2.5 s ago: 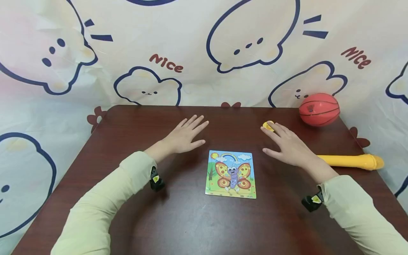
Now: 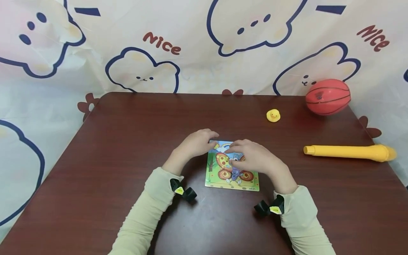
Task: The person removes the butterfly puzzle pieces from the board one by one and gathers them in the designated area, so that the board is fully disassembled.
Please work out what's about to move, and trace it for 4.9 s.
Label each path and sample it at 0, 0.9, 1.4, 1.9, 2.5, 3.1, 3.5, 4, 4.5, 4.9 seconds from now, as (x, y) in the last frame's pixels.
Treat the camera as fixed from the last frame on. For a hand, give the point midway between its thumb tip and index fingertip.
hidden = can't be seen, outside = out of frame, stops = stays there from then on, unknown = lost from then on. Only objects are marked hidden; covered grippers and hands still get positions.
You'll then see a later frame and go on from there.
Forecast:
puzzle piece with sun: (218, 149) (218, 149) (218, 149) (218, 149) (218, 147) (218, 146) (219, 141) (177, 120) (145, 128) (148, 134)
left hand: (213, 141) (211, 148) (209, 147) (210, 146) (209, 149) (212, 144) (212, 136) (170, 114) (137, 122) (141, 128)
right hand: (224, 158) (221, 167) (219, 167) (219, 167) (220, 166) (220, 167) (220, 168) (220, 168) (220, 168) (225, 161)

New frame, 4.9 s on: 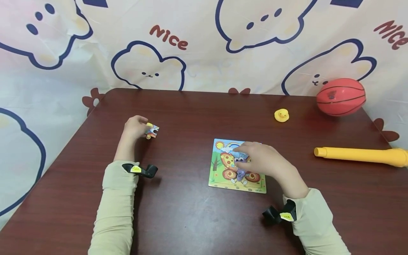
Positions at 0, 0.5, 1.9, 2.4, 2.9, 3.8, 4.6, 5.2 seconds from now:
left hand: (144, 124) (146, 128) (227, 128) (229, 142) stops
right hand: (231, 160) (242, 153) (248, 158) (245, 166) (241, 170) stops

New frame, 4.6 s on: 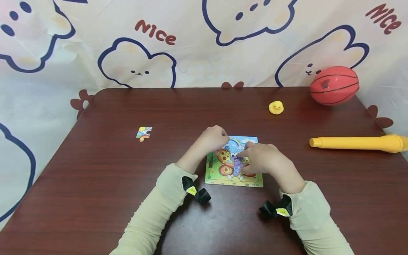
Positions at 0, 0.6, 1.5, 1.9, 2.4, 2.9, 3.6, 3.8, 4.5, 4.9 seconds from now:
puzzle piece with rainbow: (233, 143) (233, 144) (197, 116) (172, 119) (167, 128) (166, 131) stops
left hand: (224, 138) (225, 138) (188, 110) (164, 112) (159, 123) (157, 129) (165, 122) (177, 118) (236, 142) (239, 143)
right hand: (235, 166) (236, 166) (238, 161) (241, 159) (242, 159) (245, 158) (249, 153) (250, 152) (255, 152) (255, 153)

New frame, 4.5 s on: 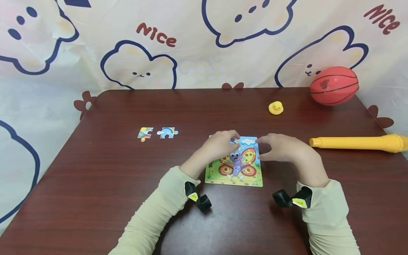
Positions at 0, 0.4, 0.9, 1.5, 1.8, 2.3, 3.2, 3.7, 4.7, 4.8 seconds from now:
puzzle piece with cloud: (249, 144) (249, 144) (249, 144) (249, 144) (249, 144) (249, 144) (250, 143) (252, 144) (223, 123) (216, 121)
left hand: (236, 142) (239, 143) (241, 137) (240, 137) (241, 138) (241, 136) (242, 137) (244, 140) (218, 115) (211, 114)
right hand: (254, 152) (254, 152) (253, 151) (252, 160) (252, 160) (251, 160) stops

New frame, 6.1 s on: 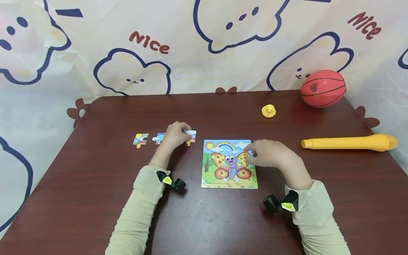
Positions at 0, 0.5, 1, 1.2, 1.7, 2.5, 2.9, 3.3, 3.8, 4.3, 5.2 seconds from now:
puzzle piece with tree and wing: hidden hidden hidden hidden (212, 163) (212, 163) (212, 163) (212, 161) (214, 158) (214, 153) (161, 155)
left hand: (187, 132) (188, 131) (193, 129) (196, 129) (206, 141) (205, 164) (205, 166) (205, 166) (205, 160) (203, 151) (152, 149)
right hand: (241, 159) (241, 160) (240, 158) (239, 156) (225, 160) (219, 177) (218, 179) (216, 185) (216, 183) (217, 182) (219, 176)

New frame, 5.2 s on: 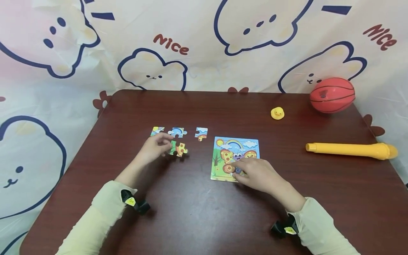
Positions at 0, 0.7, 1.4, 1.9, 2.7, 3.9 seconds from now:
puzzle piece with tree and wing: (177, 149) (152, 150) stops
left hand: (169, 143) (145, 147) (148, 150) (186, 145) (232, 154) (235, 150)
right hand: (228, 171) (231, 172) (247, 162) (240, 165) stops

